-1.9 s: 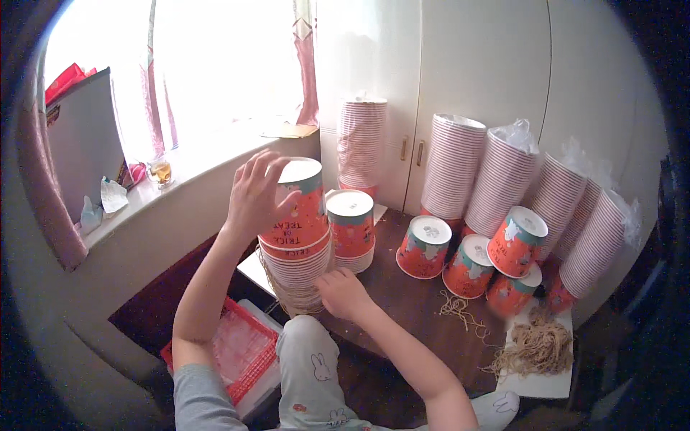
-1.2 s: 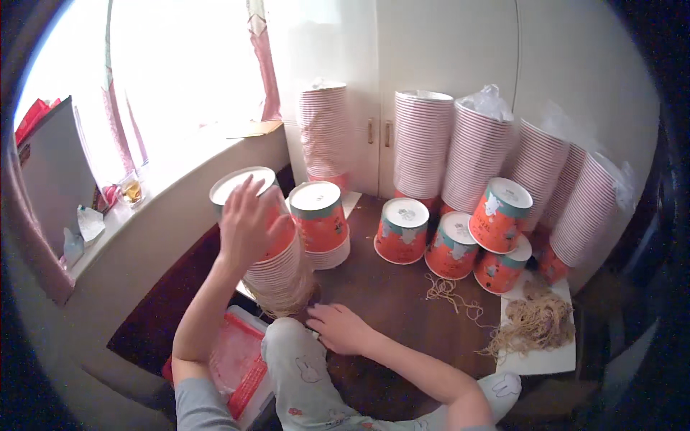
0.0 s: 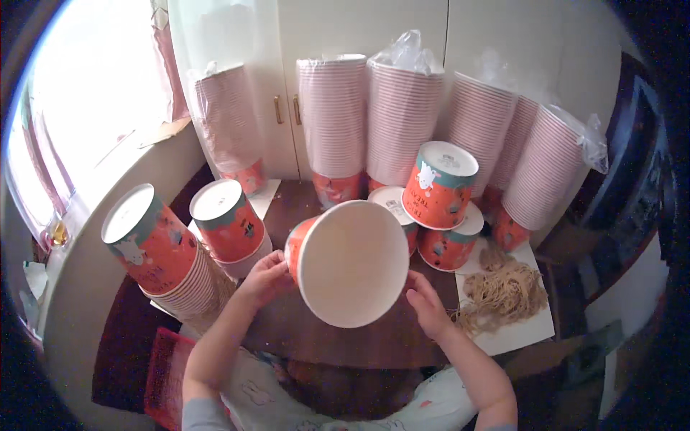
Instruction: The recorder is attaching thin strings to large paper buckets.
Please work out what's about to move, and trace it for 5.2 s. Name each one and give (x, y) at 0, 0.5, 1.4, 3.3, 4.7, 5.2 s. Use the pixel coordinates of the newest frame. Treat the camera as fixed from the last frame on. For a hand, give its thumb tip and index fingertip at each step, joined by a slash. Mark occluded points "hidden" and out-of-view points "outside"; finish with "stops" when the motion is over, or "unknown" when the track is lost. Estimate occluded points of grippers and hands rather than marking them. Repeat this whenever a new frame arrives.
orange paper bucket: (347, 261) (363, 284) (356, 262) (356, 281) (361, 307) (376, 316)
thin twine string: hidden hidden hidden hidden (419, 288) (405, 262)
left hand: (287, 260)/(286, 262) (306, 277)/(312, 271) (324, 306)/(335, 299) (353, 335)/(352, 327) (313, 317)/(317, 287) (389, 277)/(391, 260)
right hand: (405, 291)/(401, 272) (414, 300)/(422, 290) (389, 332)/(379, 322) (372, 325)/(374, 320) (418, 277)/(418, 274) (404, 260)/(403, 257)

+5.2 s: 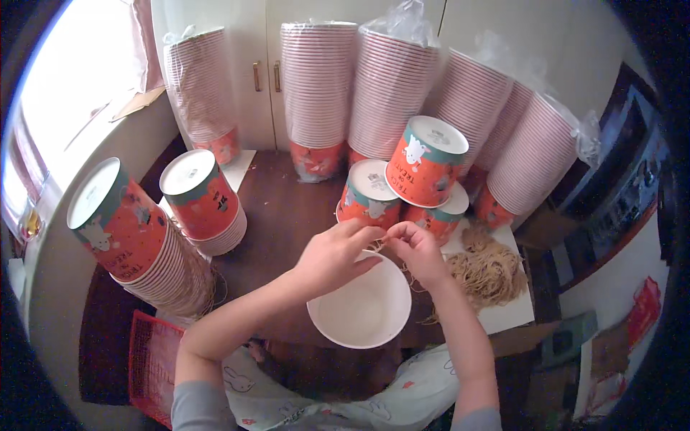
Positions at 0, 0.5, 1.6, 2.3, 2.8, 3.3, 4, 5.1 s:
orange paper bucket: (360, 302) (360, 302) (360, 302) (360, 302) (384, 307) stops
thin twine string: (388, 241) (413, 218) (423, 271) (420, 278) (422, 285) (405, 280) (352, 294) (338, 303)
thin twine string: (375, 245) (373, 236) (281, 223) (310, 243) (319, 249) stops
left hand: (374, 257)/(375, 239) (355, 201)/(354, 201) (191, 139)/(193, 138) (317, 210)/(314, 204) (346, 312)/(340, 290) (339, 301)/(348, 315) (338, 301)/(336, 295) (330, 307)/(332, 299)
right hand: (388, 239)/(386, 236) (436, 213)/(431, 212) (556, 255)/(557, 255) (417, 245)/(414, 239) (363, 280)/(366, 274) (354, 304)/(354, 298) (350, 298)/(350, 294) (345, 304)/(345, 300)

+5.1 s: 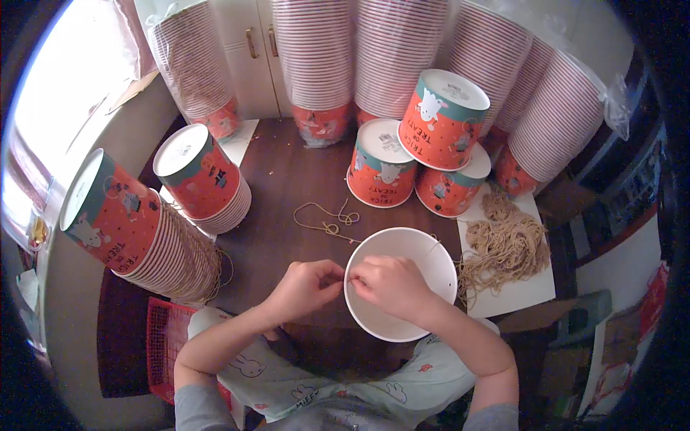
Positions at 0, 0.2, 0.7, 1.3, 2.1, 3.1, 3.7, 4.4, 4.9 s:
thin twine string: (349, 280) (349, 280) (340, 275) (361, 267) (363, 265) (350, 276) (346, 275) (353, 272) (351, 279)
left hand: (340, 286)/(342, 276) (341, 286)/(341, 276) (293, 238)/(294, 241) (362, 266)/(362, 270) (350, 262)/(350, 268) (345, 268)/(339, 264) (333, 280)/(334, 270) (347, 278)/(348, 267) (346, 278)/(353, 284)
right hand: (357, 281)/(357, 277) (355, 281)/(356, 276) (375, 280)/(374, 264) (389, 257)/(372, 258) (380, 262)/(387, 262) (356, 281)/(360, 277) (358, 278)/(363, 274) (359, 274)/(362, 270) (359, 280)/(360, 272)

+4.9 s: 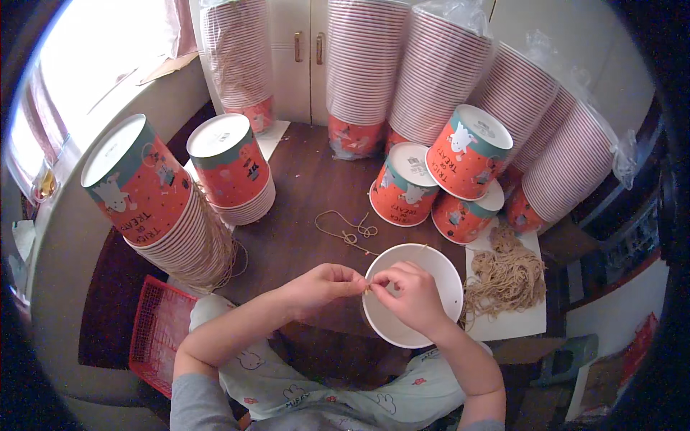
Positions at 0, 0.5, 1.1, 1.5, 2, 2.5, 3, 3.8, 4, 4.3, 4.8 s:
left hand: (365, 285)/(369, 291) (365, 281)/(368, 287) (367, 279)/(371, 285) (360, 290)/(374, 282) (363, 280)/(369, 265) (365, 290)/(370, 277) (369, 289)/(372, 291) (367, 279)/(367, 279) (367, 280)/(367, 282) (366, 283)/(367, 283) (360, 274)/(360, 273)
right hand: (375, 288)/(378, 281) (382, 287)/(382, 272) (370, 297)/(379, 285) (379, 284)/(385, 280) (378, 289)/(380, 284) (384, 284)/(386, 280) (380, 287)/(382, 283) (381, 288)/(385, 284) (382, 288)/(385, 284) (382, 291)/(385, 288) (409, 315)/(412, 300)

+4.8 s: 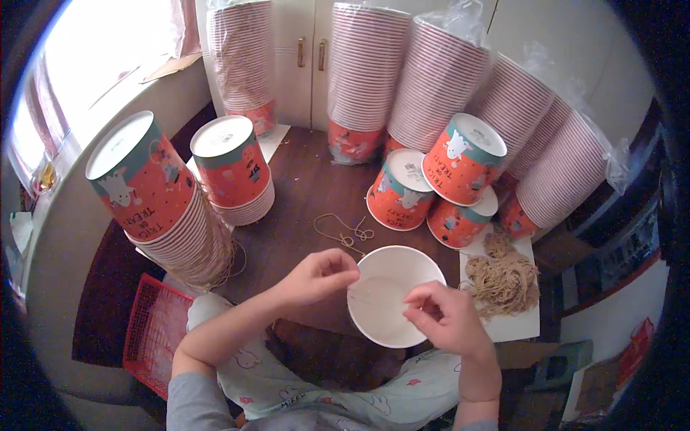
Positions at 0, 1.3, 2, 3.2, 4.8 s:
orange paper bucket: (396, 295) (396, 295) (396, 295) (396, 295) (382, 291)
thin twine string: (372, 296) (338, 302) (335, 311) (318, 345) (432, 284)
left hand: (357, 275)/(358, 274) (330, 316)/(333, 313) (329, 329)/(331, 330) (335, 301)/(337, 302) (346, 291)/(357, 277)
right hand: (405, 313)/(408, 300) (322, 350)/(321, 340) (318, 358)/(313, 356) (305, 401)/(306, 399) (376, 330)/(373, 327)

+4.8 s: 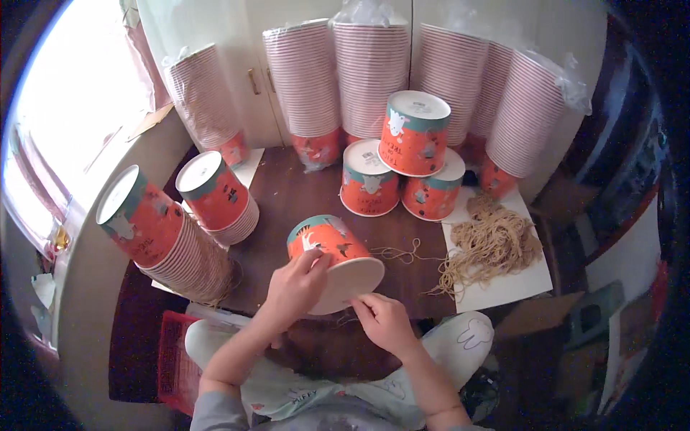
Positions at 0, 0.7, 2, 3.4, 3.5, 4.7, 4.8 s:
orange paper bucket: (335, 264) (350, 303) (352, 310) (344, 285) (344, 285) (352, 232) (346, 230)
thin twine string: (401, 255) (379, 252) (380, 251) (307, 263) (308, 264) (340, 244) (339, 245)
left hand: (322, 276)/(327, 262) (310, 311)/(303, 293) (311, 328)/(302, 303) (278, 257)/(278, 255) (292, 254)/(292, 251) (332, 237)/(336, 243) (322, 225)/(326, 231)
right hand: (356, 307)/(354, 305) (320, 310)/(323, 308) (317, 320)/(317, 311) (317, 282)/(317, 267) (314, 279)/(314, 267) (342, 231)/(338, 225) (348, 234)/(342, 216)

